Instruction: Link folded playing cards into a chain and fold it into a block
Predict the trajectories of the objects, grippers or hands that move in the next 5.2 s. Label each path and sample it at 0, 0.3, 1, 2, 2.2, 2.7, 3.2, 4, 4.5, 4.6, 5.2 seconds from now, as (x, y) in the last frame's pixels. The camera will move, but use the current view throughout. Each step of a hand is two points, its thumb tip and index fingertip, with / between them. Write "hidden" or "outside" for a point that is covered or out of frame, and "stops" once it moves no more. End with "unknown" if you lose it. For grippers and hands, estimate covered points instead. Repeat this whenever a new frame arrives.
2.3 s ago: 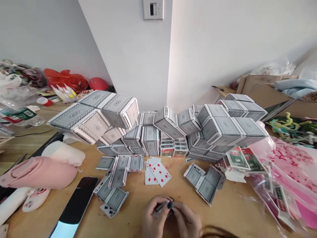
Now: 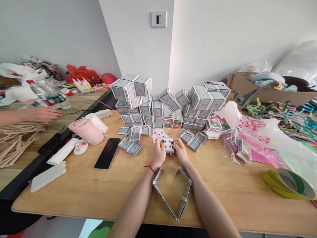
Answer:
left hand: (163, 143)/(164, 139) (163, 143)/(164, 141) (163, 144)/(164, 145) (166, 144)/(165, 141) (166, 144)/(165, 142) (165, 143)/(164, 140) (161, 140)/(165, 137) (166, 143)/(166, 149) stops
right hand: (172, 143)/(173, 142) (172, 145)/(172, 143) (171, 147)/(171, 146) (168, 146)/(168, 147) (168, 146)/(167, 147) (167, 146)/(167, 147) (172, 142)/(170, 142) (173, 142)/(174, 151) (172, 143)/(176, 153) (173, 143)/(175, 152) (173, 142)/(174, 149)

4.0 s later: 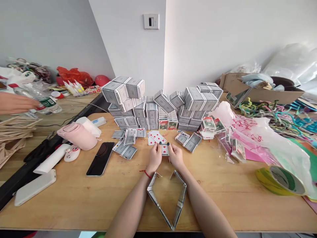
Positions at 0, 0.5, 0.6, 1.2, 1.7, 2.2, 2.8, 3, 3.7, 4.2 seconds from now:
left hand: (162, 145)/(161, 151) (161, 144)/(160, 154) (161, 144)/(159, 154) (162, 145)/(161, 154) (162, 145)/(162, 141) (162, 146)/(161, 142) (163, 146)/(163, 147) (166, 149)/(163, 150) (165, 151)/(162, 153) (165, 151)/(161, 154)
right hand: (169, 144)/(170, 153) (168, 145)/(171, 155) (168, 145)/(171, 154) (169, 144)/(170, 152) (169, 145)/(166, 144) (170, 145)/(167, 141) (171, 144)/(168, 141) (170, 145)/(166, 142) (169, 146)/(167, 145) (171, 145)/(170, 144)

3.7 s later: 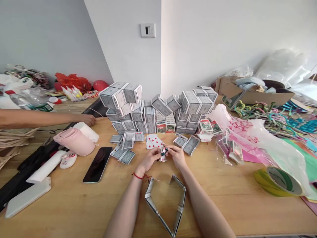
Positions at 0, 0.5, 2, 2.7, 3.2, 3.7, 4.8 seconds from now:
right hand: (167, 149)/(165, 148) (169, 149)/(169, 147) (165, 150)/(168, 150) (166, 148)/(164, 143) (164, 150)/(163, 145) (164, 151)/(164, 148) (163, 153)/(167, 142)

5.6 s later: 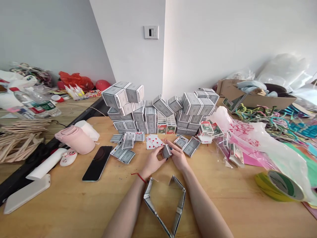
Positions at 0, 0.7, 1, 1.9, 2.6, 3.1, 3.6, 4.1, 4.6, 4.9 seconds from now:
folded playing card unit: (166, 151) (164, 150) (164, 150) (162, 149) (164, 152) (165, 150) (162, 152) (162, 150) (166, 143) (170, 140)
left hand: (166, 159)/(165, 146) (162, 156)/(163, 145) (162, 156)/(163, 145) (161, 155)/(162, 144) (165, 158)/(167, 146) (163, 154)/(163, 144) (159, 149)/(159, 156) (159, 149)/(159, 157) (158, 150)/(158, 148) (161, 151)/(158, 143)
right hand: (171, 150)/(168, 142) (167, 149)/(163, 147) (167, 149)/(164, 147) (165, 155)/(162, 145) (167, 149)/(166, 152) (167, 148)/(168, 152) (163, 150)/(165, 157) (166, 147)/(165, 153) (168, 146)/(168, 141) (165, 150)/(164, 144)

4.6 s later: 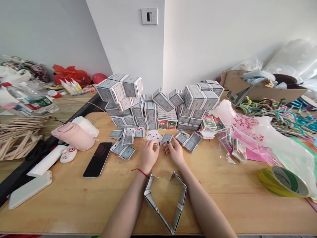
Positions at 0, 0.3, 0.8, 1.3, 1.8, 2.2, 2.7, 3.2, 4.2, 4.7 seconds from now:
red diamonds playing card: (157, 136) (159, 139) (159, 139) (162, 140) (166, 139) (167, 137) (163, 140) (163, 142) (159, 146) (160, 147)
red diamonds playing card: (150, 137) (150, 137) (150, 137) (150, 137) (150, 137) (158, 142) (157, 143) (156, 144) stops
left hand: (159, 146)/(158, 144) (161, 147)/(158, 139) (160, 146)/(156, 138) (161, 147)/(160, 142) (161, 148)/(162, 144) (152, 145)/(153, 140) (154, 145)/(156, 144) (152, 146)/(155, 142) (155, 145)/(157, 144) (156, 146)/(157, 146)
right hand: (169, 142)/(169, 137) (166, 146)/(165, 140) (165, 148)/(163, 142) (166, 144)/(167, 140) (170, 143)/(173, 137) (171, 142)/(170, 141) (167, 144)/(165, 143) (166, 145)/(167, 148) stops

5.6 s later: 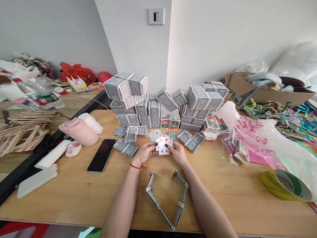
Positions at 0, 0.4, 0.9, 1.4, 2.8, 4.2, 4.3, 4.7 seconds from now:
red diamonds playing card: (158, 145) (159, 145) (170, 144) (170, 144) stops
left hand: (157, 146)/(160, 145) (159, 147)/(162, 145) (162, 147)/(164, 143) (163, 147)/(162, 145) (161, 143)/(161, 149) (163, 146)/(164, 147) (163, 146)/(164, 147) (165, 148)/(165, 149)

